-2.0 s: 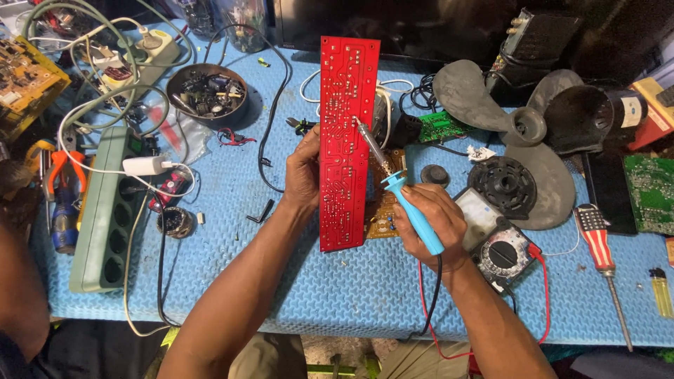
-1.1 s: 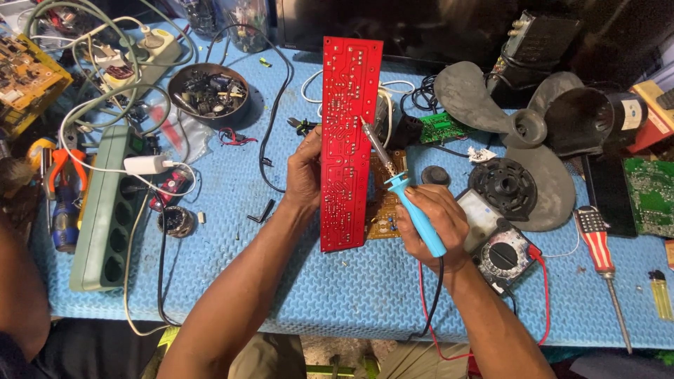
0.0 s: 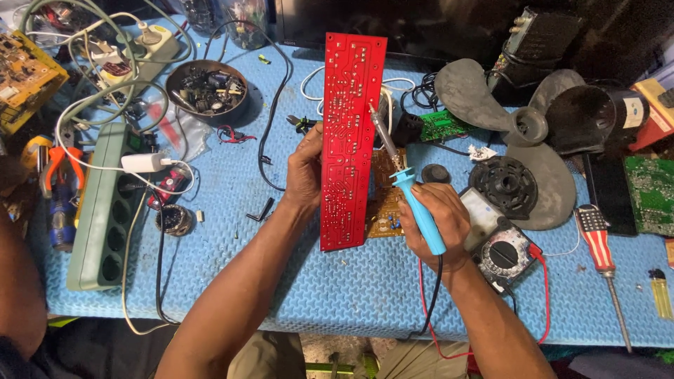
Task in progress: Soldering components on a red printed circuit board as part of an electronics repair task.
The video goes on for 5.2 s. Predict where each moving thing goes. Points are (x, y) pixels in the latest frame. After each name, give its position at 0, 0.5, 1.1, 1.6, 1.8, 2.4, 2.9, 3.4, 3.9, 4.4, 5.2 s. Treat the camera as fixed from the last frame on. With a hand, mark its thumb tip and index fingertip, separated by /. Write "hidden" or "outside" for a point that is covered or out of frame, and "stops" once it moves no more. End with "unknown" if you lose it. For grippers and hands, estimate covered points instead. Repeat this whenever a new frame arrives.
right hand: (402, 201)/(411, 190) (407, 203)/(410, 190) (401, 209)/(401, 190) (400, 208)/(402, 188) (400, 207)/(400, 188) (400, 208)/(401, 189) (404, 209)/(405, 189) (405, 209)/(406, 190) (414, 208)/(412, 190) (406, 207)/(403, 192) (407, 206)/(398, 194)

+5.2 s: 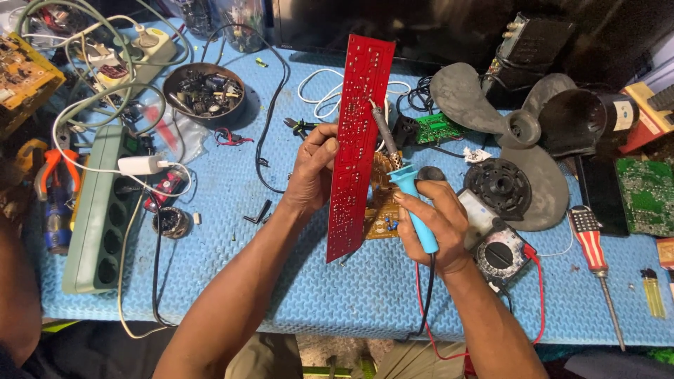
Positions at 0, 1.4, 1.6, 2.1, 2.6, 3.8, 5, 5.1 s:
blue-handled soldering iron: (404, 178) (432, 146) (429, 163) (416, 165) stops
left hand: (336, 141)/(344, 131) (319, 134)/(334, 112) (319, 134)/(333, 112) (321, 134)/(337, 111) stops
right hand: (405, 208)/(397, 196) (434, 177)/(429, 167) (427, 191)/(425, 179) (418, 192)/(415, 182) stops

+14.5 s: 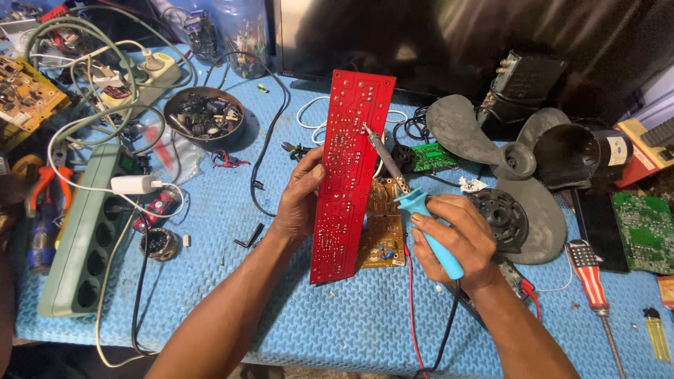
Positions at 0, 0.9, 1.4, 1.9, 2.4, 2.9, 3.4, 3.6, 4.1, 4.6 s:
long red circuit board: (348, 177) (347, 177) (347, 177) (347, 176) (347, 177) (348, 180) (348, 180) (350, 178) (344, 188) (335, 199)
blue-handled soldering iron: (413, 201) (414, 203) (416, 203) (450, 179) (490, 187) (561, 359) outside (599, 373) (481, 197) (456, 188)
left hand: (321, 172)/(337, 146) (321, 172)/(337, 144) (321, 172)/(337, 144) (320, 169)/(337, 143) (320, 169)/(338, 150) (321, 170)/(340, 150) (319, 170)/(338, 151) (322, 169)/(340, 148) (321, 158)/(334, 141) (322, 153)/(329, 138)
right hand: (416, 230)/(413, 219) (418, 232)/(414, 221) (419, 232)/(416, 220) (431, 214)/(431, 200) (468, 258)/(477, 223) outside (511, 371)/(462, 371) (497, 371)/(463, 367) (458, 244)/(459, 228) (447, 228)/(449, 205)

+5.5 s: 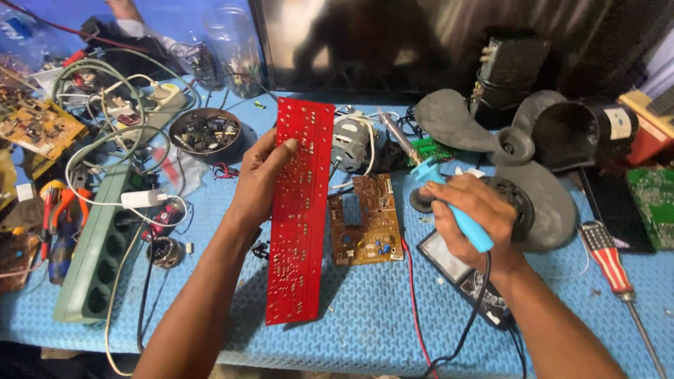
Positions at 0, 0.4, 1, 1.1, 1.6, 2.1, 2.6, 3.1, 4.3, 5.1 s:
long red circuit board: (300, 207) (301, 215) (302, 221) (301, 222) (297, 226) (300, 226) (299, 225) stops
blue-handled soldering iron: (428, 173) (407, 197) (410, 198) (409, 200) (404, 199) (395, 204) (393, 203) (390, 202) (406, 200) (403, 202)
left hand: (298, 139)/(307, 136) (305, 156)/(314, 152) (311, 168)/(321, 162) (309, 167)/(320, 161) (313, 169)/(325, 155) (312, 169)/(324, 156) (308, 169)/(321, 161) (307, 169)/(320, 160) stops
right hand: (434, 198)/(423, 182) (416, 227)/(422, 204) (426, 226)/(430, 203) (427, 227)/(432, 203) (417, 222)/(419, 203) (410, 225)/(410, 206) (408, 226)/(409, 207) (407, 224)/(407, 207) (419, 219)/(418, 204) (416, 218)/(415, 207)

